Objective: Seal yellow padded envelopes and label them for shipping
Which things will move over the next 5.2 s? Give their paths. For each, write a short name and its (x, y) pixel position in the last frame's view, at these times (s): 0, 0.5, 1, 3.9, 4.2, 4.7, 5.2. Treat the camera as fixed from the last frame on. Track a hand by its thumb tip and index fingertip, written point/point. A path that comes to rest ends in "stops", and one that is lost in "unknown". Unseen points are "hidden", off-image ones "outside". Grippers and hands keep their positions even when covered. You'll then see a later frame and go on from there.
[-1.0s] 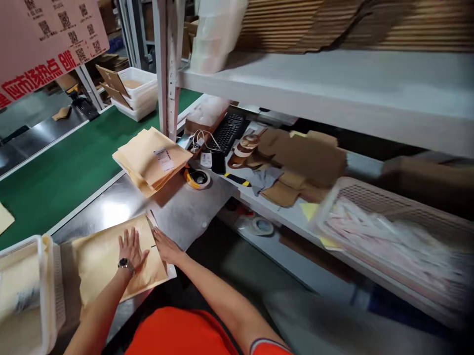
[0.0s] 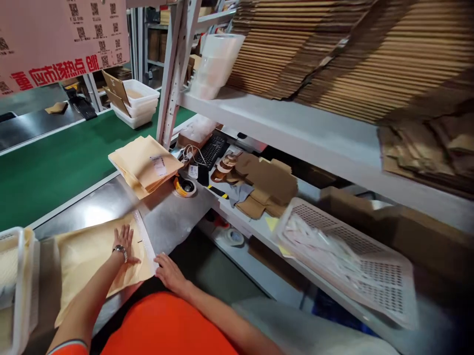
yellow padded envelope: (104, 259) (104, 261) (102, 259) (107, 272) stops
left hand: (139, 260)/(133, 231) (136, 270)/(130, 230) (140, 259)/(123, 224) (145, 267)/(128, 229) (148, 265)/(131, 228) (143, 228)/(128, 220) (141, 233)/(129, 224)
right hand: (157, 277)/(154, 275) (157, 281)/(156, 277) (176, 236)/(172, 242) unknown

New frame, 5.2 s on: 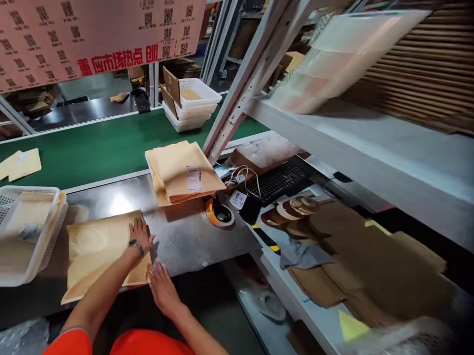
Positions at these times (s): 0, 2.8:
yellow padded envelope: (106, 253) (115, 230)
left hand: (150, 235)/(142, 221) (145, 267)/(145, 267)
right hand: (153, 283)/(143, 272) (149, 266)/(144, 266)

